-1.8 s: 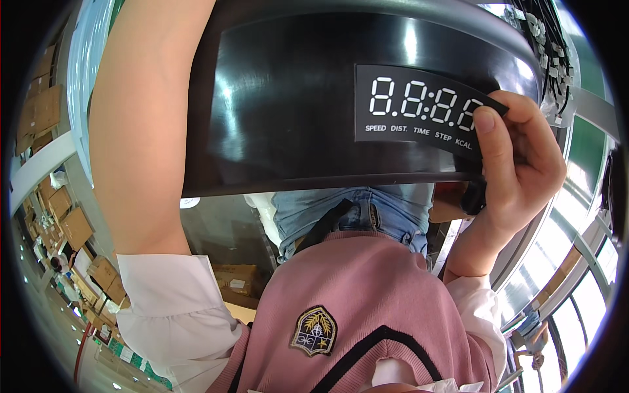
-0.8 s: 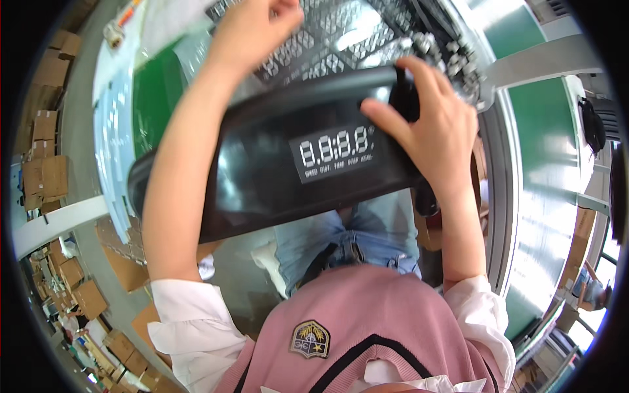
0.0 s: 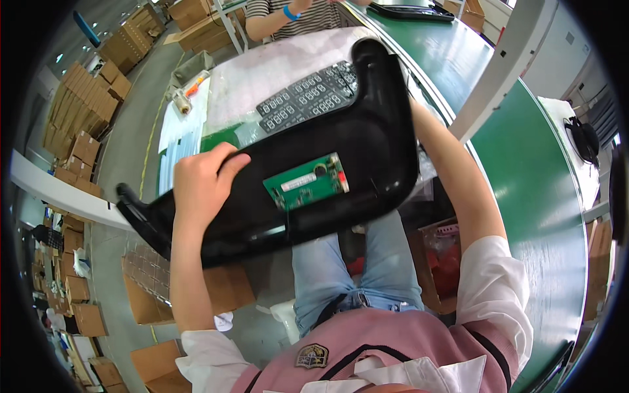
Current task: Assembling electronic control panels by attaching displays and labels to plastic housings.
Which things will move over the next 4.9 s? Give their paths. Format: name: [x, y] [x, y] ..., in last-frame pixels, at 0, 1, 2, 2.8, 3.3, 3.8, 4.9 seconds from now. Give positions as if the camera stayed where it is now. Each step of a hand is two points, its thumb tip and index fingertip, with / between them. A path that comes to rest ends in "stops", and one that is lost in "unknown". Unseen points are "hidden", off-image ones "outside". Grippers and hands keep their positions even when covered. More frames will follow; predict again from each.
black plastic console housing: [285, 182] [274, 202] [275, 200] [259, 116] [296, 62] stops
black cable with white connectors: hidden [428, 145] [428, 176] hidden hidden hidden [386, 28]
left hand: [235, 156]/[230, 151] [265, 164]/[256, 168] [266, 162]/[258, 162] [250, 92]/[244, 75] [332, 171]/[328, 144] [292, 202]/[290, 190] [291, 148]/[270, 119]
right hand: [359, 80]/[357, 82] [346, 157]/[348, 157] [339, 172]/[344, 173] [403, 233]/[407, 220] [369, 190]/[366, 166] [359, 133]/[363, 113] [288, 114]/[291, 107]

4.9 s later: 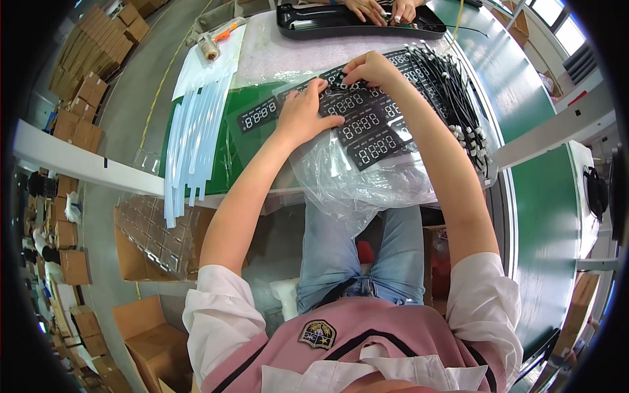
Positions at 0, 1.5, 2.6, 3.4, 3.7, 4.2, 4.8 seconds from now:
black plastic console housing: [536, 352] [532, 357] [473, 343] [349, 174] [351, 161] [333, 159] [336, 163]
black digit display label: [336, 77] [527, 352] [562, 236] [441, 97] [445, 141] [397, 170] [398, 170]
left hand: [339, 119]/[323, 82] [406, 181]/[408, 181] [312, 227]/[287, 143] [388, 142]/[378, 116] [378, 124]/[374, 103] [370, 107]/[361, 116] [370, 106]/[362, 116]
right hand: [344, 81]/[347, 74] [510, 353]/[525, 359] [538, 302]/[553, 244] [456, 126]/[462, 113] [469, 149]/[461, 146] [418, 169]/[421, 171] [420, 165]/[421, 164]

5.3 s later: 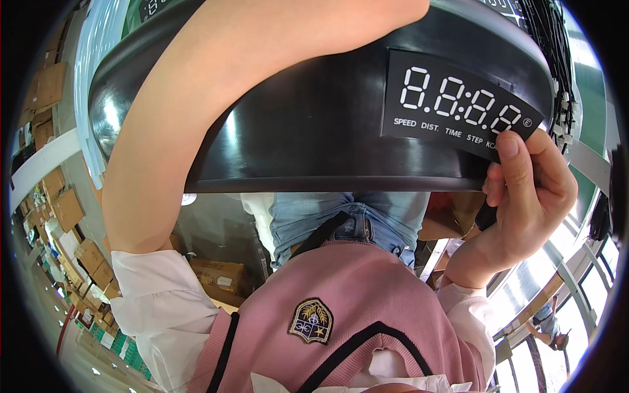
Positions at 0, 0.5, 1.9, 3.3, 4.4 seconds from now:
black plastic console housing: [329, 108] [343, 89] [452, 66] [284, 84] [295, 88]
black cable with white connectors: hidden hidden hidden [527, 5] [544, 113]
left hand: outside outside [459, 70]/[462, 1] outside/[183, 1] outside/[199, 10]

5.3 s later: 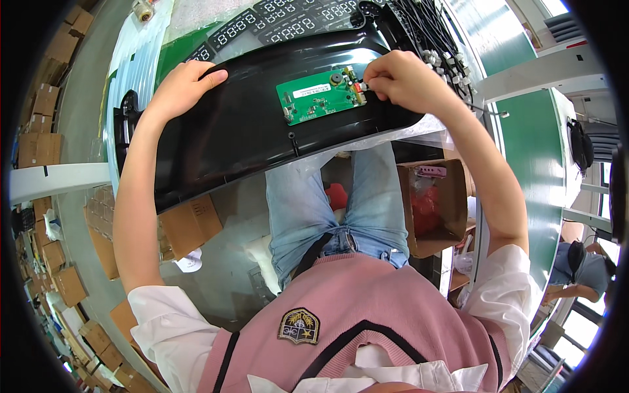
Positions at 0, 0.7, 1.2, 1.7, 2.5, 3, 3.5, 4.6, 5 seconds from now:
black plastic console housing: [275, 113] [278, 15] [259, 12] outside stops
black plastic console housing: hidden hidden hidden hidden hidden hidden [534, 356] [505, 346] [518, 361]
black digit display label: hidden hidden hidden [297, 6] [273, 18] [282, 13] [307, 34] [535, 286] [542, 312]
black cable with white connectors: [452, 100] outside outside outside outside stops
left hand: [226, 74]/[208, 84] [232, 6]/[227, 27] outside [304, 79]/[289, 44] [293, 47]/[270, 18] [299, 51]/[269, 17] [290, 25]/[308, 46] [362, 90]/[368, 62] [428, 129]/[432, 108]
right hand: [373, 79]/[372, 81] [447, 105]/[457, 93] [406, 113]/[406, 98] [369, 81]/[361, 46] [295, 32]/[287, 14] [303, 5]/outside [328, 43]/[335, 5] [491, 340]/[502, 353] [513, 320]/[528, 330]

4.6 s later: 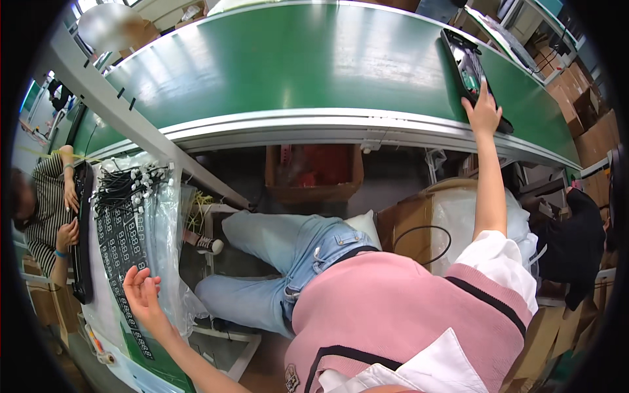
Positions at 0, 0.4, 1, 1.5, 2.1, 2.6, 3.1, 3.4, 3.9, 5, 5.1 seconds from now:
black plastic console housing: [472, 79] [465, 79] [324, 312] [159, 336] [111, 341] [157, 324] [169, 321] [170, 319] [172, 318] [169, 315] [168, 314]
black digit display label: [321, 83] [404, 37] [476, 24] [100, 195] [104, 207] [158, 273] [162, 269] [164, 267] [164, 268] [161, 276] [160, 277]
left hand: [146, 278]/[135, 266] [159, 245]/[152, 234] [129, 339]/[69, 298] [170, 383]/[172, 389] [149, 277]/[135, 279] [122, 283]/[130, 290] stops
right hand: [466, 97]/[484, 81] [420, 82]/[433, 56] [497, 102]/[459, 48] [139, 226]/[119, 189] [130, 224]/[112, 203] [142, 253]/[143, 248] unknown

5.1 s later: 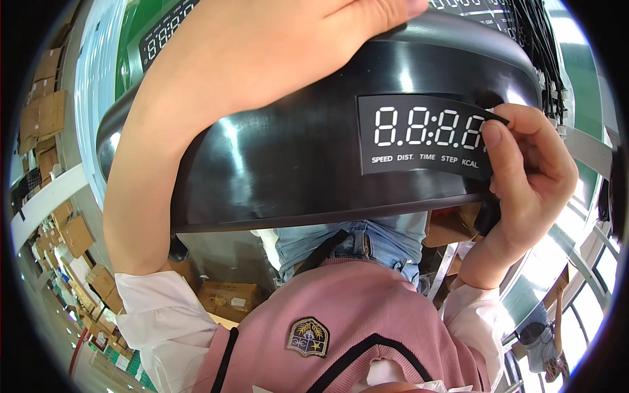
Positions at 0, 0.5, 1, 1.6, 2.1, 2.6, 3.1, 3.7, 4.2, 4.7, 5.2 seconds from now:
black plastic console housing: [316, 138] [363, 120] [383, 115] [341, 142] [259, 103] [294, 80] [298, 88] [295, 85] [296, 61] outside outside
black digit display label: [427, 135] [417, 133] [427, 133] [409, 107] hidden hidden hidden hidden hidden hidden hidden
black cable with white connectors: hidden hidden hidden hidden [515, 19] [561, 138] [562, 147] [562, 150] [571, 118] hidden hidden
left hand: [425, 4]/[363, 2] [437, 93]/[393, 21] [407, 144]/[410, 18] [310, 221]/[323, 167] [132, 44]/[129, 36] [233, 13]/[227, 7] [236, 15]/[226, 8] [236, 16]/[226, 12] outside/[221, 2] outside [298, 28]/outside
right hand: [490, 120]/[493, 106] [475, 125]/[481, 117] [485, 105]/[547, 70] [477, 65]/[505, 35] outside [482, 95]/[480, 85] [472, 90]/[468, 78] [468, 90]/[463, 77] [519, 98]/[521, 75] [491, 207]/[502, 196] [425, 118]/[446, 52]

